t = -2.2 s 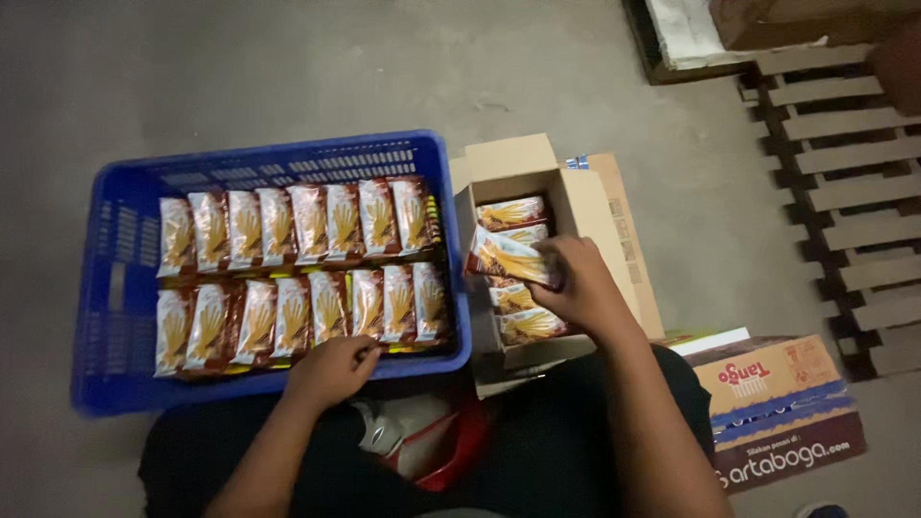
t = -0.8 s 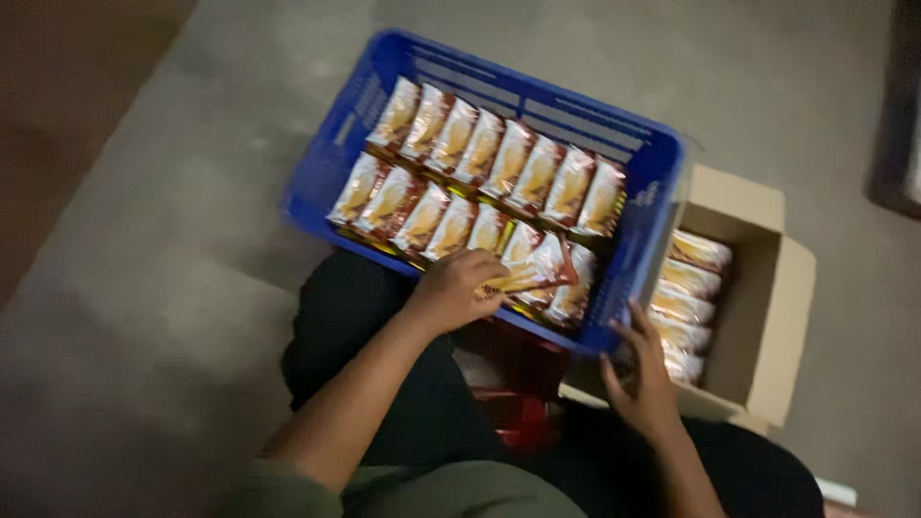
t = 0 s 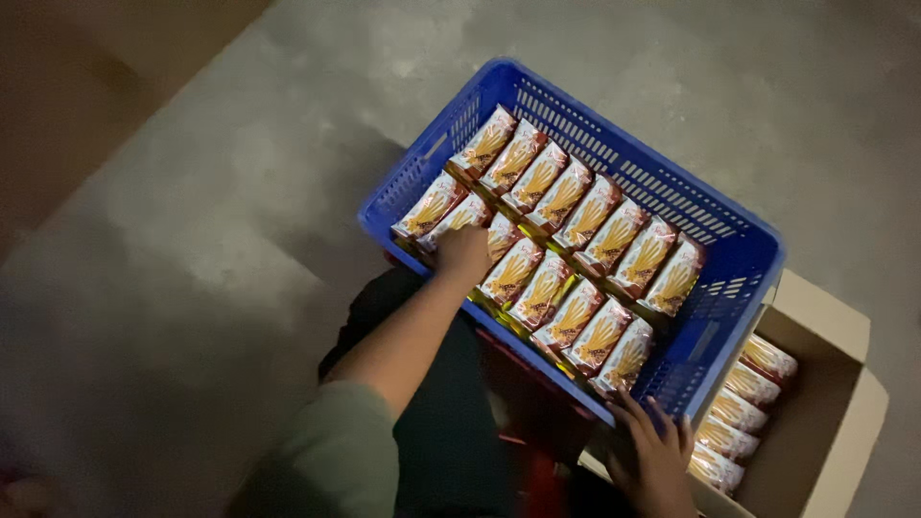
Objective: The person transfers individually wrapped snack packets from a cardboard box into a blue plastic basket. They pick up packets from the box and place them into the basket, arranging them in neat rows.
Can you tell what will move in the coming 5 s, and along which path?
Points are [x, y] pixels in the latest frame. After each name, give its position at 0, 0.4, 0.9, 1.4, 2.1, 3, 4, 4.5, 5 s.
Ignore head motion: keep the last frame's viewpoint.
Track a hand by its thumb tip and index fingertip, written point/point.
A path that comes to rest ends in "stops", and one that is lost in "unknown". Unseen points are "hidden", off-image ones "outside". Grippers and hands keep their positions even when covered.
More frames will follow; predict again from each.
white and brown snack packet: [768, 357] [768, 357] [768, 357] [768, 357] [768, 357] [768, 357] [745, 344] [768, 354] [803, 373]
left hand: [484, 257]/[479, 252] [473, 262]/[480, 259] [470, 278]/[496, 264] [497, 272]/[508, 260] [584, 370]/[596, 364] [596, 379]/[578, 380] [585, 370]/[583, 374] [591, 371]/[581, 376] [608, 371]/[587, 370]
right hand: [611, 459]/[610, 408] [611, 466]/[607, 408] [610, 462]/[607, 409] [606, 461]/[605, 405] [617, 465]/[608, 417] [761, 427]/[765, 409] [732, 388]/[770, 348] [749, 384]/[782, 369] [786, 411]/[828, 394]

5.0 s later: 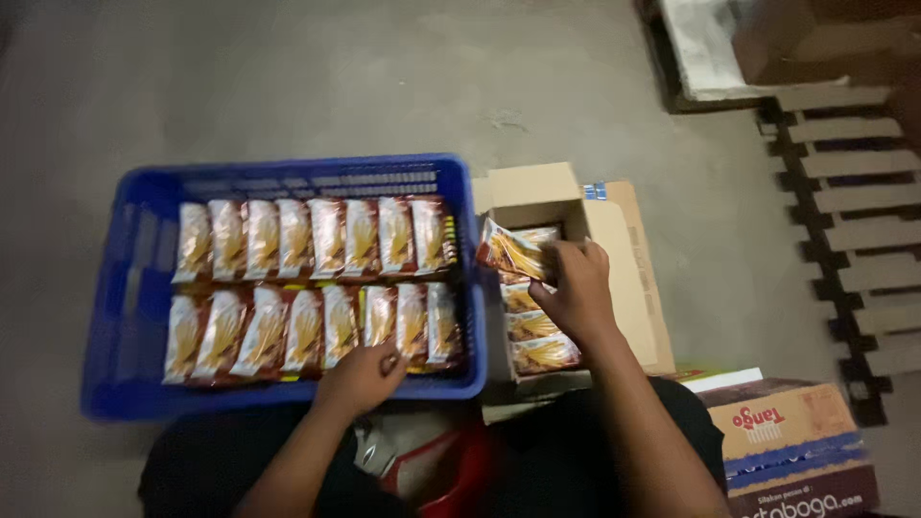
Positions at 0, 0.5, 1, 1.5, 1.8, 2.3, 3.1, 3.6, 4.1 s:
white and brown snack packet: [515, 255] [444, 339] [423, 385] [325, 339] [299, 316] [317, 314] [308, 316] [312, 315] [289, 318]
left hand: [403, 362]/[395, 371] [402, 384]/[395, 358] [409, 414]/[409, 374] [329, 367]/[308, 342] [306, 332]/[281, 322] [331, 341]/[297, 326] [298, 359]/[300, 314] [295, 366]/[297, 310] [318, 355]/[313, 328]
right hand: [535, 285]/[544, 254] [489, 363]/[480, 328] [451, 404]/[434, 364] [444, 398]/[436, 346] [448, 408]/[440, 358] [446, 417]/[446, 375] stops

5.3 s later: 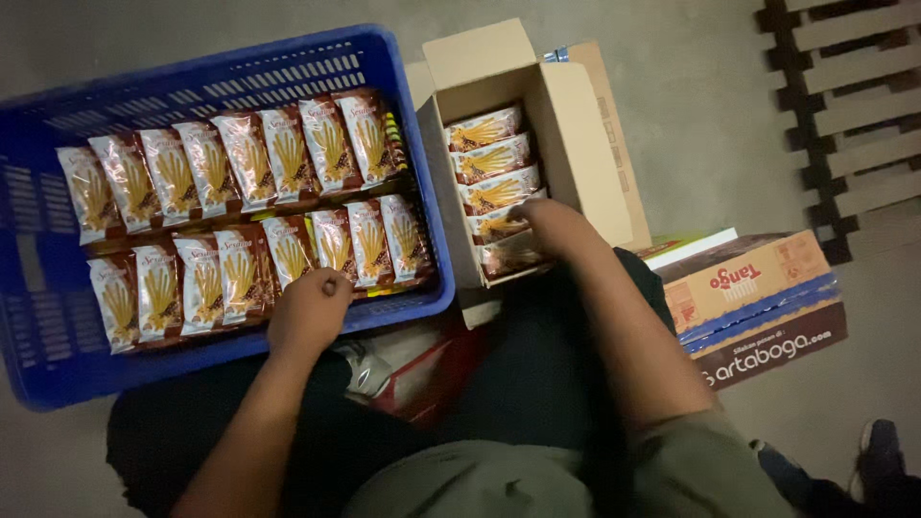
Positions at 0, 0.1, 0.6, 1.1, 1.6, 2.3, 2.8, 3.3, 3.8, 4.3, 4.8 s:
white and brown snack packet: [498, 224] [499, 225] [494, 229] [500, 223] [495, 227] [507, 215] [411, 306] [369, 331] [278, 254] [297, 245] [293, 251]
left hand: [344, 280]/[349, 289] [346, 281]/[349, 291] [353, 278]/[356, 290] [348, 276]/[352, 291] [345, 278]/[351, 290] [344, 277]/[348, 287] [364, 356]/[350, 336] [353, 372]/[342, 361] [283, 286]/[270, 285] [310, 286]/[297, 282] [275, 308]/[303, 259]
right hand: [533, 233]/[513, 219] [529, 243]/[524, 234] [512, 250]/[507, 231] [523, 239]/[520, 204] [515, 228]/[510, 204] [536, 250]/[535, 210] [457, 331]/[438, 281] [401, 358]/[364, 323] [431, 341]/[401, 288] [427, 345]/[393, 296] [421, 347]/[382, 304]

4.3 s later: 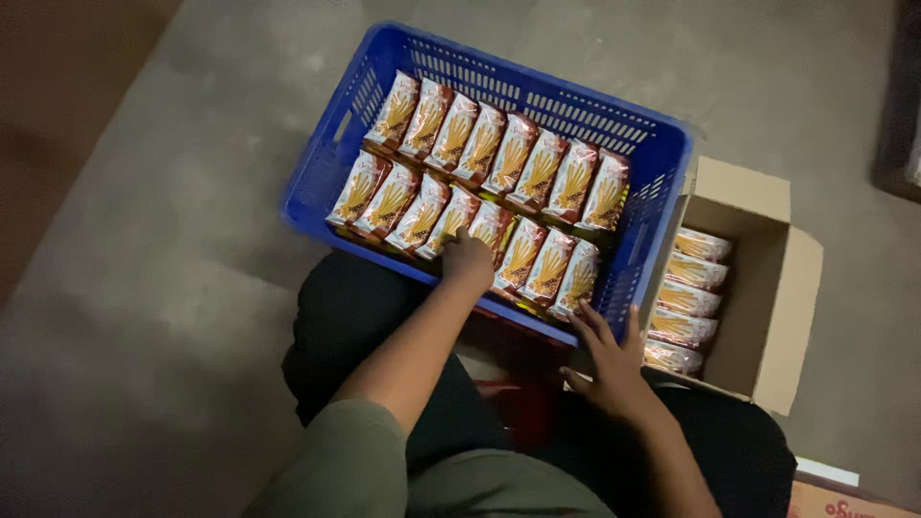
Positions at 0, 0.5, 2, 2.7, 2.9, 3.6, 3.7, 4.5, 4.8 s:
white and brown snack packet: [679, 328] [679, 328] [679, 328] [679, 328] [679, 328] [645, 320] [643, 321] [668, 323] [726, 310]
left hand: [483, 267]/[473, 258] [456, 265]/[498, 245] [466, 250]/[488, 233] [546, 292]/[536, 294] [552, 291]/[542, 295] [560, 288]/[546, 301] stops
right hand: [562, 375]/[569, 318] [562, 372]/[560, 319] [564, 369]/[562, 328] [568, 364]/[565, 326] [593, 344]/[594, 319] [680, 333]/[675, 311] [677, 331]/[676, 314] [687, 352]/[698, 322] [748, 353]/[773, 329]

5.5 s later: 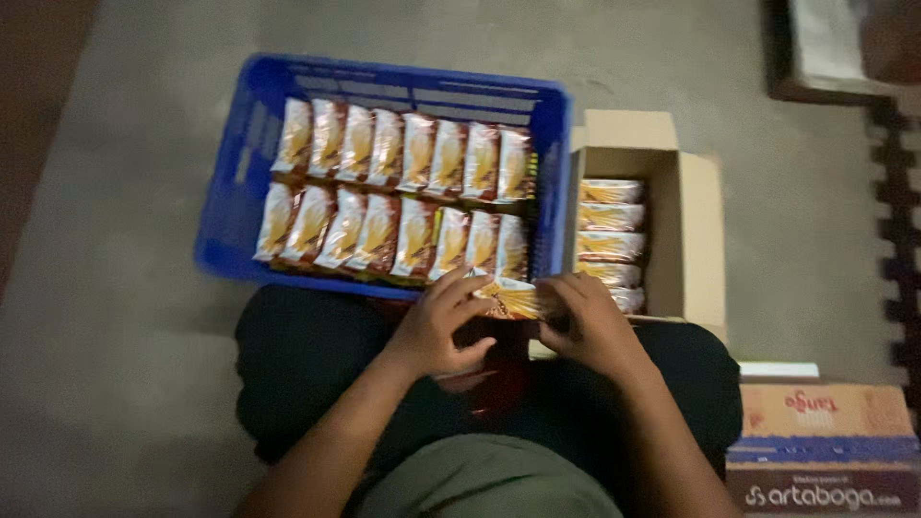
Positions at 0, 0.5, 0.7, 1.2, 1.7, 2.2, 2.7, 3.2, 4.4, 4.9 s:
white and brown snack packet: [511, 299] [471, 291] [453, 256] [461, 227] [458, 237] [456, 238] stops
left hand: [489, 338]/[495, 304] [458, 317]/[463, 295] [440, 290]/[436, 274] [466, 246]/[452, 243] [455, 267]/[447, 260] [449, 266]/[446, 250] [463, 271]/[466, 255] [458, 276]/[463, 239] [430, 283]/[452, 244] [444, 275]/[444, 248]
right hand: [538, 328]/[537, 287] [497, 314]/[496, 268] [509, 318]/[515, 273] [512, 336]/[504, 305] [510, 338]/[504, 309] [509, 340]/[502, 311] stops

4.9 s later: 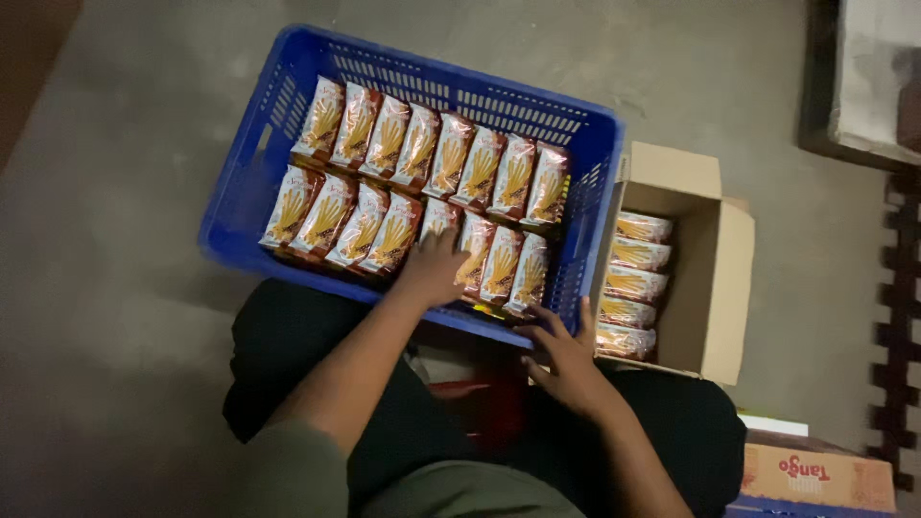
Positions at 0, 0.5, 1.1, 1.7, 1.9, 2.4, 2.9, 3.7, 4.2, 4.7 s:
white and brown snack packet: [635, 283] [635, 283] [628, 279] [616, 280] [613, 281] [651, 277] [626, 311] [522, 329] [505, 247] [506, 261]
left hand: [462, 287]/[464, 258] [497, 295]/[490, 292] [509, 288]/[496, 296] [502, 286]/[492, 301] [504, 279]/[494, 299] [512, 283]/[504, 296] [507, 293]/[501, 285] [490, 345]/[503, 333] [506, 267]/[497, 260] [501, 295]/[490, 287]
right hand: [522, 366]/[516, 337] [528, 359]/[526, 332] [637, 296]/[645, 271] [642, 293]/[637, 280] [636, 298]/[637, 279] [661, 304]/[675, 273] [636, 345]/[660, 314] [539, 358]/[559, 310] [533, 370]/[534, 319] [534, 372]/[533, 320]

